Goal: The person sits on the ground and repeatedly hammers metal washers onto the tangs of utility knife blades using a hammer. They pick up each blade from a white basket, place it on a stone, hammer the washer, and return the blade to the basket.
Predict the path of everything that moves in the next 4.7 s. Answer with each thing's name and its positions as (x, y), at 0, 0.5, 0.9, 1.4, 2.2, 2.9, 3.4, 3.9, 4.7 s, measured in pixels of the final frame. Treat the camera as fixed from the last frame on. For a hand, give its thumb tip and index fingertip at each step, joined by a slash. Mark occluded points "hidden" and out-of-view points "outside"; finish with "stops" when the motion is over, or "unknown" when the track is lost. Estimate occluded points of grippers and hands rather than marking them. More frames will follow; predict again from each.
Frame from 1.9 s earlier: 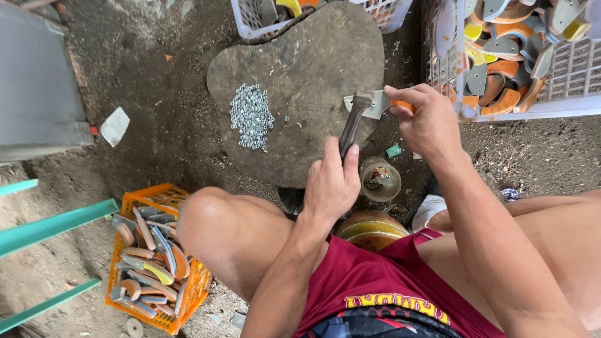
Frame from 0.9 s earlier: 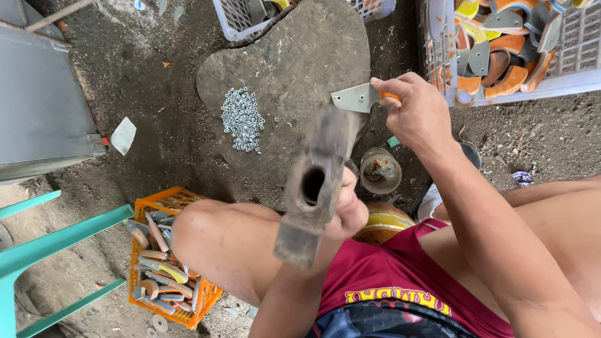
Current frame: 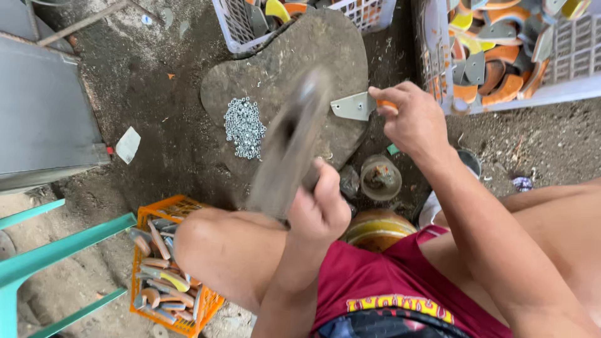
metal hammer: (291, 141) (309, 109) (329, 129) (325, 129) (329, 126) (330, 127) (330, 127) (329, 127) (334, 127)
gray blade with orange handle: (366, 105) (369, 102) (372, 101) (398, 106) (379, 102) (378, 101) (390, 103) (387, 103) (384, 103)
left hand: (330, 179)/(322, 172) (325, 151)/(315, 151) (330, 154)/(317, 155) (328, 153)/(316, 153) (331, 153)/(319, 153) (335, 157)/(328, 157) (333, 152)/(319, 154) (332, 152)/(320, 154) (334, 163)/(323, 158)
right hand: (382, 104)/(374, 87) (386, 102)/(375, 88) (386, 99)/(374, 86) (354, 118)/(348, 106) (353, 162)/(355, 151) (293, 119)/(292, 114) (361, 112)/(356, 103) (355, 112)/(353, 102) (380, 123)/(379, 92)

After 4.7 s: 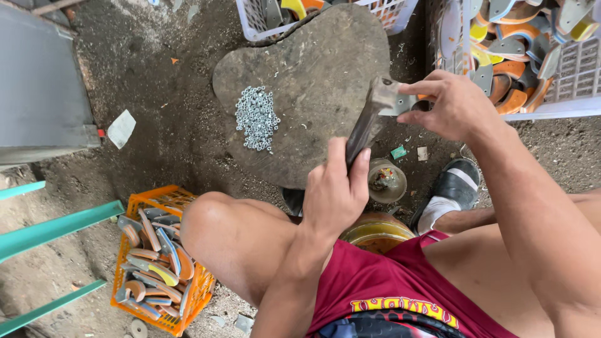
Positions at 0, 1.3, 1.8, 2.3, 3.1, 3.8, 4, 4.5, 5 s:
metal hammer: (369, 117) (342, 203) (333, 131) (335, 127) (344, 138) (344, 128) (343, 129) (356, 111) (359, 112)
gray blade with orange handle: (409, 101) (407, 100) (414, 85) hidden hidden hidden hidden hidden hidden
gray blade with brownish-orange handle: hidden hidden hidden hidden (475, 71) (387, 108) (393, 114) (397, 109) (400, 107)
left hand: (366, 155)/(352, 150) (389, 153)/(373, 140) (336, 158)/(327, 160) (332, 151)/(324, 154) (340, 159)/(329, 161) (341, 153)/(328, 154) (342, 154)/(327, 155) (347, 165)/(346, 165) (353, 169)/(349, 170)
right hand: (403, 121)/(404, 90) (408, 121)/(407, 87) (405, 94)/(410, 57) outside (459, 52)/(456, 36) (376, 110)/(378, 98) (396, 62)/(396, 57) (286, 120)/(279, 115) (284, 122)/(285, 121)

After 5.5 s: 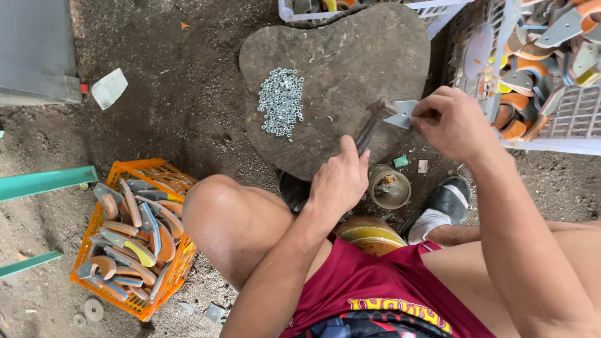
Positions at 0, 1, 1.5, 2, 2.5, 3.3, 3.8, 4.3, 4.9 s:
metal hammer: (372, 125) (369, 125) (371, 122) (378, 120) (392, 127) (372, 122) (366, 126) (374, 111) (366, 125)
gray blade with brownish-orange handle: (409, 113) (417, 111) (406, 110) (411, 112) (414, 112) (410, 108) (407, 114) (425, 106) (426, 114)
left hand: (367, 151)/(349, 152) (365, 150)/(347, 150) (366, 149)/(348, 149) (374, 146)/(355, 148) (396, 145)/(380, 139) (372, 147)/(356, 147) (363, 153)/(345, 153) (362, 170)/(358, 176) (364, 151)/(346, 147)
right hand: (417, 119)/(418, 109) (420, 115)/(424, 100) (407, 120)/(406, 108) (429, 118)/(422, 99) (431, 119)/(427, 97) (429, 114)/(424, 97) (403, 102)/(403, 87) (303, 118)/(308, 113) (393, 113)/(396, 108)

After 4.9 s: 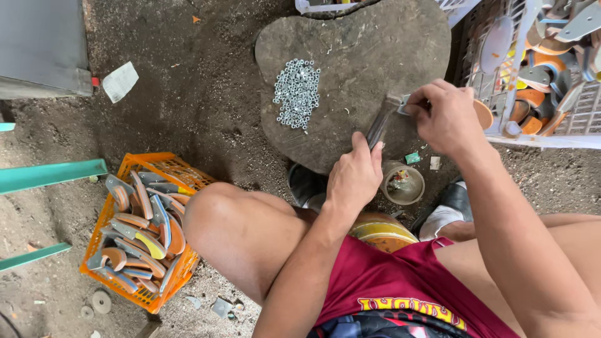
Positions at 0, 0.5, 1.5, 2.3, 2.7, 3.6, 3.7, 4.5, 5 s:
metal hammer: (383, 117) (382, 117) (421, 116) (401, 121) (407, 133) (373, 125) (376, 122) (373, 127) (360, 131)
gray blade with brownish-orange handle: (446, 107) (448, 108) (440, 104) (434, 103) (435, 101) hidden hidden hidden hidden
gray blade with orange handle: hidden hidden hidden hidden hidden hidden hidden outside (416, 70)
left hand: (381, 145)/(361, 140) (381, 143)/(362, 142) (404, 159)/(390, 146) (403, 134)/(389, 127) (418, 143)/(403, 133) (377, 149)/(361, 147) (377, 149)/(361, 148) (374, 152)/(357, 150) (367, 153)/(357, 156)
right hand: (411, 106)/(415, 101) (411, 109)/(408, 103) (428, 121)/(433, 92) stops

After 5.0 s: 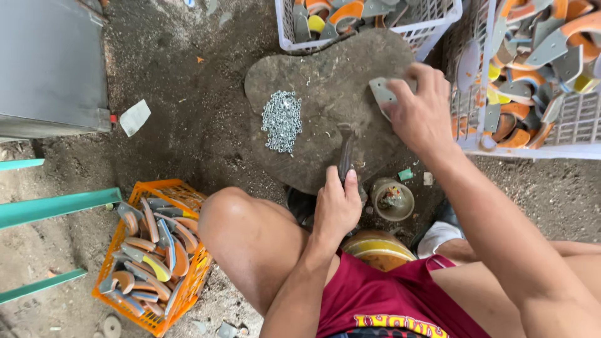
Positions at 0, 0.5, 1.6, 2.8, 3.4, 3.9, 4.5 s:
metal hammer: (346, 150) (356, 145) (387, 134) (375, 142) (375, 142) (403, 139) (382, 158)
gray blade with orange handle: (391, 94) (419, 127) (426, 138) (408, 131) (416, 131) (422, 123) (417, 121)
left hand: (353, 170)/(345, 173) (363, 168)/(353, 170) (380, 186)/(374, 185) (374, 168)/(357, 169) (373, 168)/(357, 169) (394, 185)/(386, 167) (401, 177)/(387, 171)
right hand: (387, 106)/(390, 83) (425, 126)/(420, 119) (305, 130)/(307, 124) (411, 138)/(409, 131) (421, 139)/(423, 118) (422, 132)/(420, 113) (422, 133)/(419, 113)

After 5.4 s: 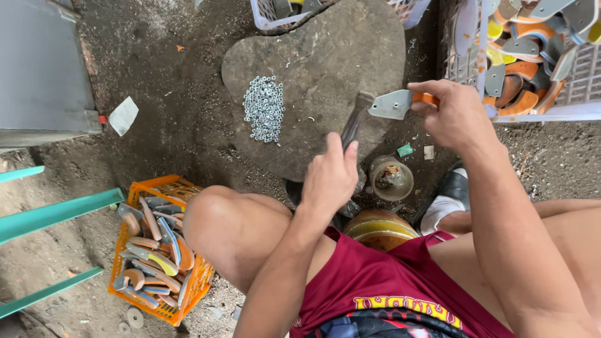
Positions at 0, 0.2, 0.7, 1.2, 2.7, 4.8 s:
metal hammer: (356, 116) (363, 121) (370, 106) (356, 120) (359, 119) (339, 122)
gray blade with orange handle: (405, 101) (401, 107) (416, 103) (390, 97) (402, 103) hidden
left hand: (355, 143)/(340, 144) (360, 147)/(344, 149) (363, 164)/(361, 165) (357, 148)/(341, 149) (358, 147)/(342, 150) (339, 147)/(323, 153)
right hand: (423, 106)/(413, 85) (391, 102)/(392, 86) (288, 112)/(290, 108) (345, 99)/(351, 91) (396, 126)/(399, 89) outside

